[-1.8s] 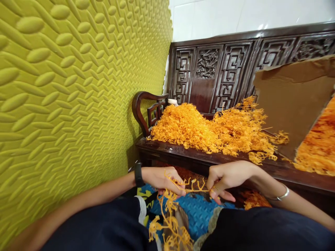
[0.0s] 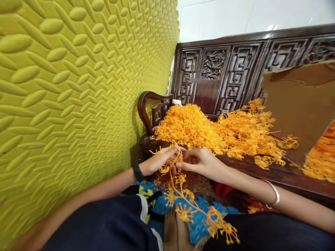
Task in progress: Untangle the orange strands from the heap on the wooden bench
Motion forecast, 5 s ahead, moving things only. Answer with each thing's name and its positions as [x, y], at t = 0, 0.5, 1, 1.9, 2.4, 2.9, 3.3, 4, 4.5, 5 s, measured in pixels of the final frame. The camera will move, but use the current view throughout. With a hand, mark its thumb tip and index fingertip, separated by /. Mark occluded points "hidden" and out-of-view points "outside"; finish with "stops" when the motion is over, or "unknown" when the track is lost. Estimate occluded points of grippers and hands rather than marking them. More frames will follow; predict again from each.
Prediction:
orange branched plastic strand: [178, 187] [175, 178] [162, 186] [168, 188] [167, 179] [168, 180] [174, 182] [174, 174] [169, 181] [164, 191]
left hand: [179, 146]/[187, 151] [183, 153]/[184, 154] [180, 150]/[177, 157] [201, 174]/[193, 181] [189, 162]/[182, 166] [175, 142]/[182, 150] [169, 140]/[179, 144] [170, 146]/[170, 142] [178, 153]/[174, 154] [186, 178]/[179, 183]
right hand: [180, 163]/[186, 168] [186, 159]/[189, 161] [182, 162]/[185, 167] [210, 191]/[218, 195] [232, 206]/[237, 211] [206, 142]/[202, 142] [203, 127]/[202, 121] [159, 166]/[167, 154] [174, 159]/[183, 156] [185, 172]/[188, 169]

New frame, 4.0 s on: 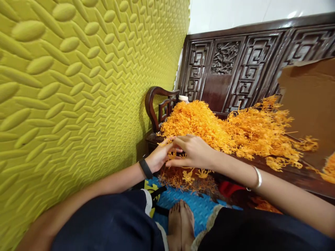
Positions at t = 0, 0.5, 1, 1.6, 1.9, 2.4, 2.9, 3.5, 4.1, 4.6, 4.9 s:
orange branched plastic strand: [182, 171] [178, 178] [173, 187] [180, 199] [186, 203] [173, 187] [191, 184] [187, 173] [185, 168] [181, 177] [178, 188]
left hand: [178, 143]/[178, 139] [188, 150]/[183, 151] [196, 176]/[187, 181] [205, 208]/[187, 197] [212, 214]/[198, 207] [201, 169]/[190, 179] [190, 157]/[199, 149] [185, 153]/[190, 136] [192, 161]/[194, 155] [196, 174]/[189, 177] [193, 192]/[183, 187]
right hand: [168, 163]/[175, 151] [183, 156]/[193, 154] [194, 170]/[197, 167] [213, 197]/[212, 196] [225, 206]/[221, 203] [216, 157]/[218, 159] [211, 124]/[209, 119] [185, 168]/[191, 167] [189, 157]/[193, 159] [190, 164]/[194, 164] [197, 180]/[198, 179]

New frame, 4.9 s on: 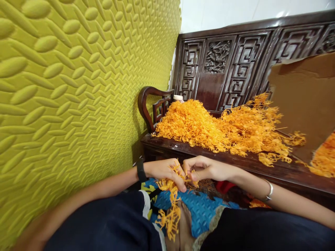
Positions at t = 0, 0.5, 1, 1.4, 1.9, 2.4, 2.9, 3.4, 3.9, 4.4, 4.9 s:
orange branched plastic strand: [172, 190] [169, 197] [174, 202] [178, 173] [181, 161] [177, 160] [174, 157] [176, 169] [171, 174] [167, 156] [167, 152]
left hand: [187, 193]/[177, 189] [186, 209]/[182, 203] [197, 214]/[184, 205] [187, 167]/[181, 172] [188, 160]/[190, 150] [184, 162]/[187, 139] [183, 149]/[185, 144] [188, 173]/[191, 159] [180, 180]/[180, 184] [175, 151]/[180, 151] [174, 141]/[182, 139]
right hand: [190, 181]/[191, 179] [198, 193]/[197, 191] [205, 200]/[211, 200] [213, 154]/[215, 158] [213, 123]/[211, 123] [198, 121]/[197, 129] [181, 173]/[182, 150] [182, 163]/[189, 163] [191, 180]/[199, 187] [202, 129]/[204, 133] [205, 121]/[204, 119]

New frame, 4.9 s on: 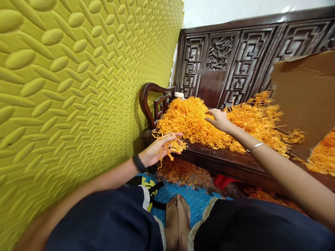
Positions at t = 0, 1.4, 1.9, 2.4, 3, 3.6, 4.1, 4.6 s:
orange branched plastic strand: [169, 147] [167, 165] [167, 149] [165, 144] [163, 148] [172, 167] [179, 175] [173, 156]
left hand: [175, 137]/[183, 135] [177, 168]/[168, 178] [176, 140]/[183, 146] [167, 133]/[179, 136] [170, 133]/[177, 138] [183, 173]/[179, 174] [187, 185]/[186, 191] [183, 164]/[185, 167]
right hand: [205, 118]/[205, 116] [214, 177]/[221, 186] [209, 118]/[212, 122] [203, 101]/[202, 107] [168, 143]/[173, 144] [182, 170]/[187, 173] [199, 189]/[209, 189] [205, 143]/[209, 147]

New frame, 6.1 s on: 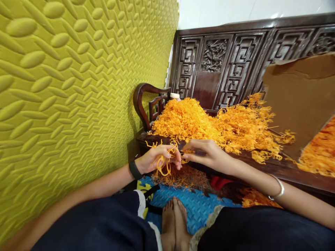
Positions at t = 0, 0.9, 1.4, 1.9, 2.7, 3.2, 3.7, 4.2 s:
orange branched plastic strand: [165, 159] [181, 174] [189, 175] [170, 153] [164, 153] [166, 158] [154, 154] [162, 153]
left hand: [171, 157]/[178, 161] [194, 177]/[174, 179] [199, 177]/[178, 180] [181, 144]/[167, 156] [176, 146]/[161, 157] [179, 156]/[164, 165] [166, 148]/[150, 157] [174, 149]/[159, 159]
right hand: [185, 158]/[185, 156] [202, 183]/[213, 189] [213, 183]/[225, 190] [212, 131]/[212, 133] [188, 117]/[188, 126] [192, 169]/[200, 175] [213, 165]/[216, 172] [202, 117]/[202, 113]

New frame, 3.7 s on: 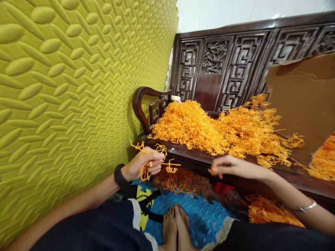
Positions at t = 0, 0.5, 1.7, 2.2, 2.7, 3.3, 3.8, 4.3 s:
orange branched plastic strand: [152, 160] [160, 159] [155, 159] [171, 174] [154, 154] [161, 151] [168, 157] [232, 161]
left hand: [164, 154]/[148, 163] [173, 155]/[157, 166] [171, 155]/[157, 166] [184, 172]/[167, 180] [166, 142]/[161, 155] [159, 133]/[175, 134] [155, 135]/[186, 143] [151, 131]/[172, 137]
right hand: [215, 172]/[218, 178] [203, 120]/[203, 115] [174, 170]/[172, 176] [196, 189]/[201, 196] [213, 134]/[212, 137] [209, 114]/[213, 105] [181, 166]/[182, 151] [222, 135]/[224, 138]

